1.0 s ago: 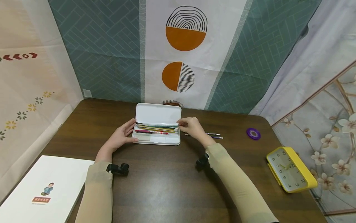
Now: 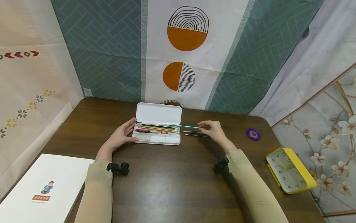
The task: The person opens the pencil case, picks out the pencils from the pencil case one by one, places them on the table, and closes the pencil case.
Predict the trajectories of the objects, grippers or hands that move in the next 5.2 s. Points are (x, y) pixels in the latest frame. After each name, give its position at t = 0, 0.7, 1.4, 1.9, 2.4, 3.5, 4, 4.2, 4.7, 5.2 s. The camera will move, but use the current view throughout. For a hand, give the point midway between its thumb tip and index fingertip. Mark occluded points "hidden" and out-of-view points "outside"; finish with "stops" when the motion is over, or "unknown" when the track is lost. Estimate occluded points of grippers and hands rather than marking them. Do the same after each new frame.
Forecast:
green pencil: (184, 126) (202, 130) (206, 137) (206, 138) (207, 138) (210, 139) stops
right hand: (198, 127) (213, 131) (219, 137) (218, 139) (217, 140) (214, 133) (197, 124) (189, 123) (174, 125) (170, 128)

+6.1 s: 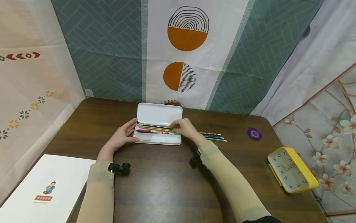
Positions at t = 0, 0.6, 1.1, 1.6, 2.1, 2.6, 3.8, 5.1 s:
black pencil: (159, 126) (158, 126) (158, 126) (158, 128) (164, 128) (176, 129) (201, 134) (204, 140)
right hand: (169, 129) (168, 130) (168, 129) (168, 128) (174, 127) (186, 127) (212, 135) (215, 140)

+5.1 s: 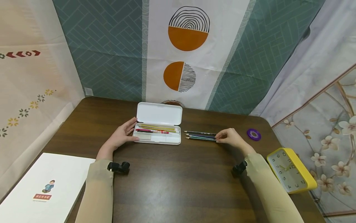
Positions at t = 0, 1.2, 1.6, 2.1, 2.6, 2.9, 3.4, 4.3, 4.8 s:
black pencil: (204, 139) (205, 140) (205, 140) (219, 142) stops
right hand: (214, 140) (214, 142) (214, 140) (202, 131) (189, 125) (182, 125) (174, 127) (171, 131) (171, 132)

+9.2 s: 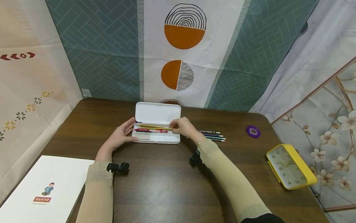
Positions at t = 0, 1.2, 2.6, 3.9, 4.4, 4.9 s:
yellow pencil: (157, 128) (157, 127) (168, 123) (201, 132) (202, 138) (203, 141)
right hand: (169, 129) (169, 128) (183, 122) (214, 132) (215, 138) (216, 140)

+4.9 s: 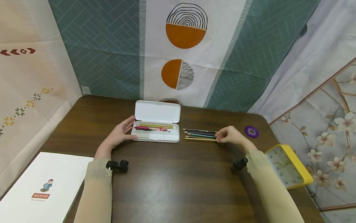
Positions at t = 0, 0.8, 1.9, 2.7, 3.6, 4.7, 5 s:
right hand: (215, 140) (216, 142) (215, 139) (192, 119) (170, 125) (168, 128) (168, 129)

